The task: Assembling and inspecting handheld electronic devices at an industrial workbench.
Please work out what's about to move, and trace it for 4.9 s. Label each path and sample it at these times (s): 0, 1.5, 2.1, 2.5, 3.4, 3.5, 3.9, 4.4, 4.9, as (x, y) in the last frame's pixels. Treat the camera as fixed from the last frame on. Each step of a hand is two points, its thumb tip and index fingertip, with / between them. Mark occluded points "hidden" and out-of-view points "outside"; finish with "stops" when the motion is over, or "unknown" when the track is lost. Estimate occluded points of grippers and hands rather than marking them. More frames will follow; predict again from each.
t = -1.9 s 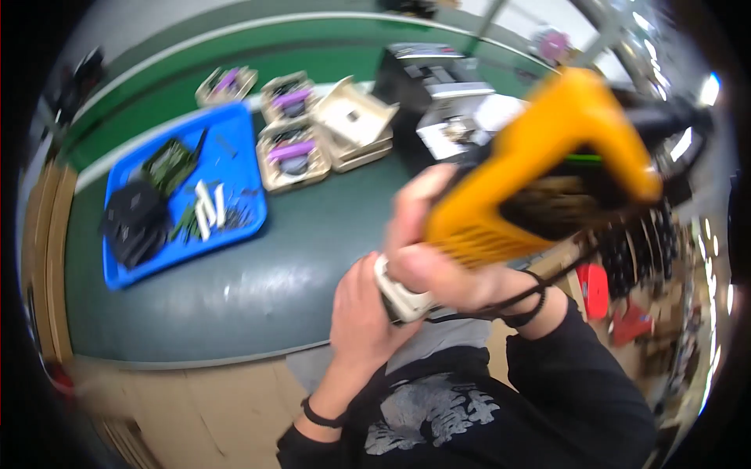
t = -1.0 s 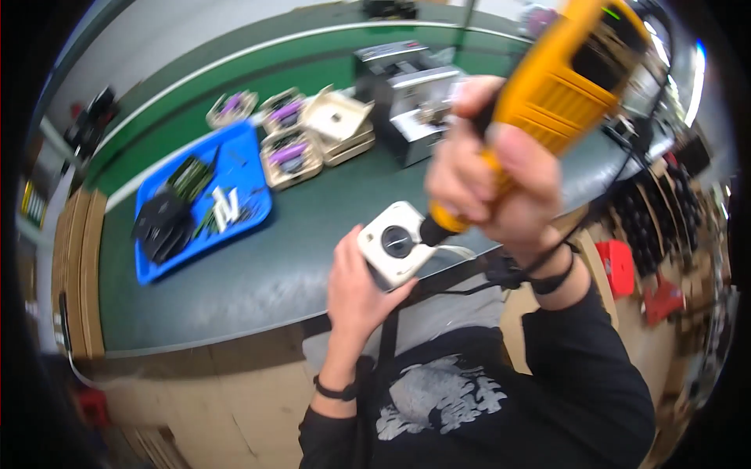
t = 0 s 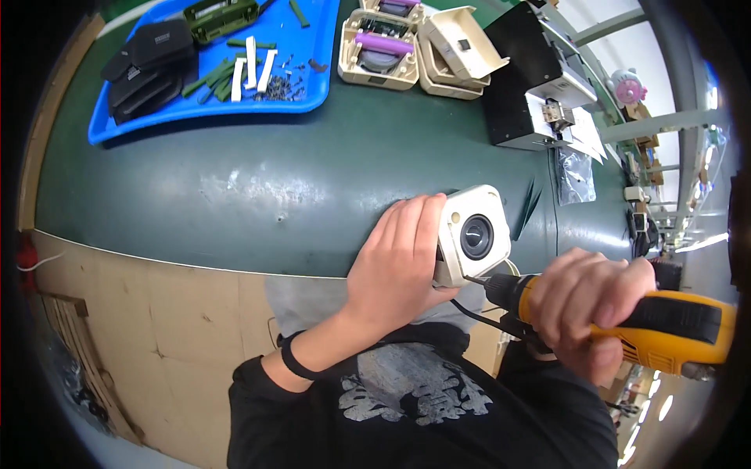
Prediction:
yellow electric screwdriver: (628, 322) (664, 75) (674, 68) stops
cream speaker body with purple battery: (472, 236) (444, 213) (460, 212) hidden hidden hidden (401, 182) (396, 186) (392, 189)
cream back cover with strap: (441, 260) (436, 238) (465, 214) hidden hidden hidden (410, 193) stops
left hand: (447, 275)/(439, 192) (429, 251)/(463, 150) (456, 244)/(474, 167) unknown
right hand: (589, 360)/(613, 309) (638, 99)/(650, 70) (465, 373)/(460, 359) (425, 335)/(449, 245) (435, 246)/(433, 160) (436, 248)/(431, 160) (391, 248)/(408, 137) (379, 241)/(400, 127) (378, 224)/(405, 131)

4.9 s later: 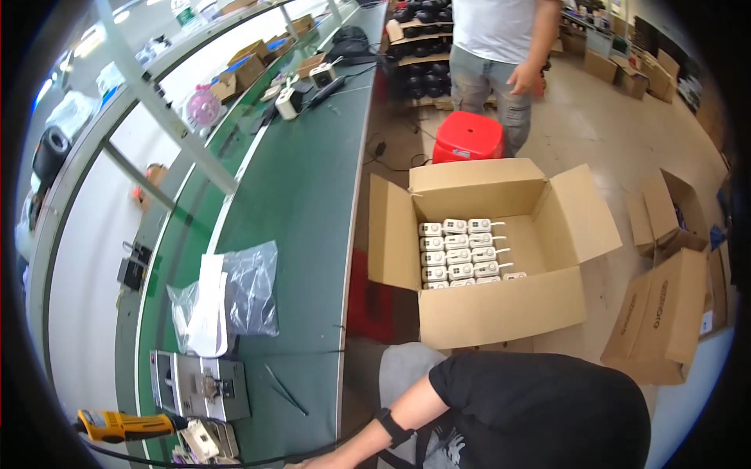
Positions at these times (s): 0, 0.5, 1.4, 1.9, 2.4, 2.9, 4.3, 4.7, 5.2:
cream back cover with strap: outside outside outside outside outside outside (285, 461) (291, 461) (272, 456)
right hand: outside outside outside outside/(265, 468) outside outside (279, 456)/(272, 456) (273, 435)/(274, 452) (288, 455)/(264, 422)

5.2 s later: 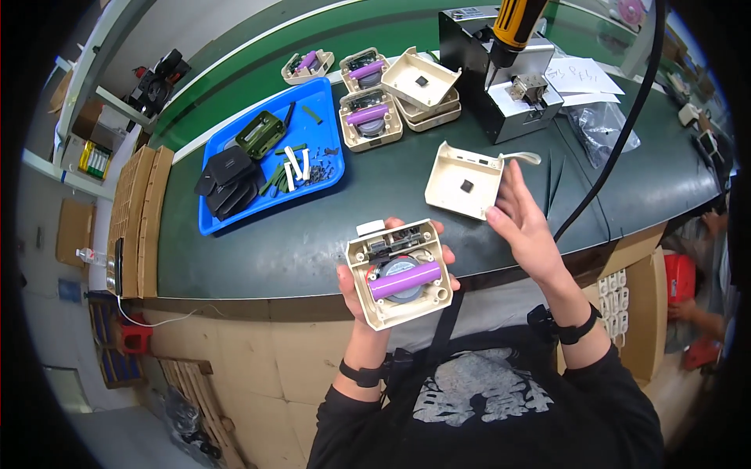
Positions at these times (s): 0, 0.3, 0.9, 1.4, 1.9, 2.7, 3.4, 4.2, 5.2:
cream speaker body with purple battery: (399, 274) (410, 298) (451, 329) (457, 327) (421, 276) (436, 251) (427, 248) stops
left hand: (327, 266)/(396, 215) (336, 291)/(410, 247) (380, 326)/(451, 294) (385, 329)/(464, 292) (350, 262)/(424, 217) (390, 241)/(403, 230) (418, 295)/(409, 285) stops
right hand: (491, 208)/(505, 163) (480, 286)/(483, 237) (489, 322)/(498, 292) (496, 315)/(509, 280) (466, 311)/(492, 225) (456, 286)/(481, 224) (466, 285)/(464, 270) (471, 280)/(462, 269) (472, 281)/(465, 270)

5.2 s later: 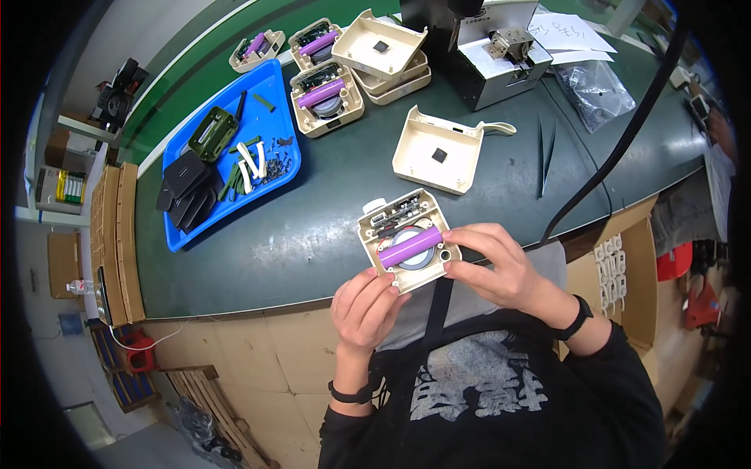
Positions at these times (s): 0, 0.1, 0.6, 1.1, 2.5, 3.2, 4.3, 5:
left hand: (406, 289)/(392, 287) (406, 289)/(392, 287) (404, 291)/(392, 288) (403, 290)/(393, 284) (416, 295)/(365, 235) (422, 289)/(367, 233) (417, 300)/(395, 278) (409, 288)/(397, 281)
right hand: (460, 272)/(450, 262) (460, 272)/(450, 262) (459, 274)/(451, 262) (460, 273)/(449, 262) (432, 283)/(434, 205) (430, 279)/(436, 203) (460, 281)/(450, 261) (469, 274)/(452, 263)

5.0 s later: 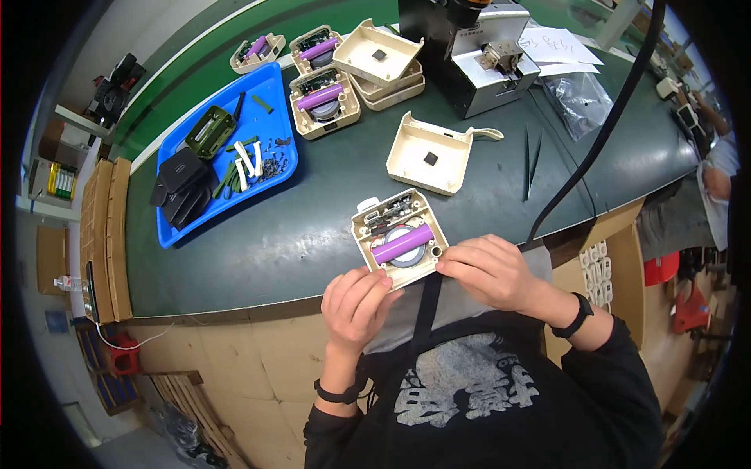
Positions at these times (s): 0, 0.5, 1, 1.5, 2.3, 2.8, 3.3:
black tweezers: (530, 165) (530, 165) (530, 165) (530, 165) (530, 165) (527, 176) (506, 216)
left hand: (400, 288)/(388, 280) (399, 289)/(385, 284) (399, 290)/(387, 283) (399, 292)/(387, 284) (412, 290)/(359, 233) (408, 284)/(365, 240) (429, 282)/(433, 270)
right hand: (459, 274)/(443, 262) (458, 279)/(445, 261) (460, 279)/(445, 262) (461, 280)/(446, 260) (543, 199)/(529, 160) (535, 201)/(526, 180) (512, 219)/(507, 202)

